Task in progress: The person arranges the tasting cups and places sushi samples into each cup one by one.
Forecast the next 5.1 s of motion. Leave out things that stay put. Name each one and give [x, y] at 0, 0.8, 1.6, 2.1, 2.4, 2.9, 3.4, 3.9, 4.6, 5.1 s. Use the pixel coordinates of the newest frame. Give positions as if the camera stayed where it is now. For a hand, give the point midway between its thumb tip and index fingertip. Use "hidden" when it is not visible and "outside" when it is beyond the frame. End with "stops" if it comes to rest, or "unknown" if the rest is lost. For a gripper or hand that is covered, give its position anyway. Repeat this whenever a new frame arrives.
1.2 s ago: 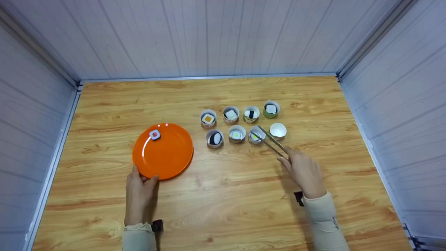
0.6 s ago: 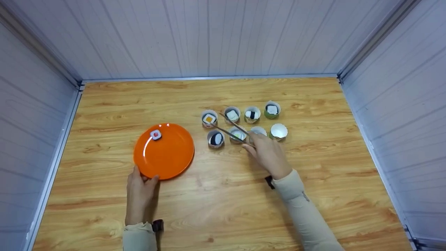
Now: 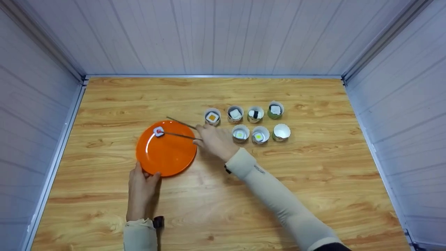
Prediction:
metal tongs: [185, 130] [175, 137] [192, 137] [243, 130] [277, 135] [297, 144] [298, 143] [273, 141] [228, 150] [194, 152]
sushi roll with red center: [159, 131] [159, 131] [172, 129] [226, 118] [261, 121] [283, 129] stops
right hand: [193, 134] [183, 140] [200, 139] [250, 137] [282, 145] [300, 153] [300, 153] [278, 153] [235, 155] [204, 158]

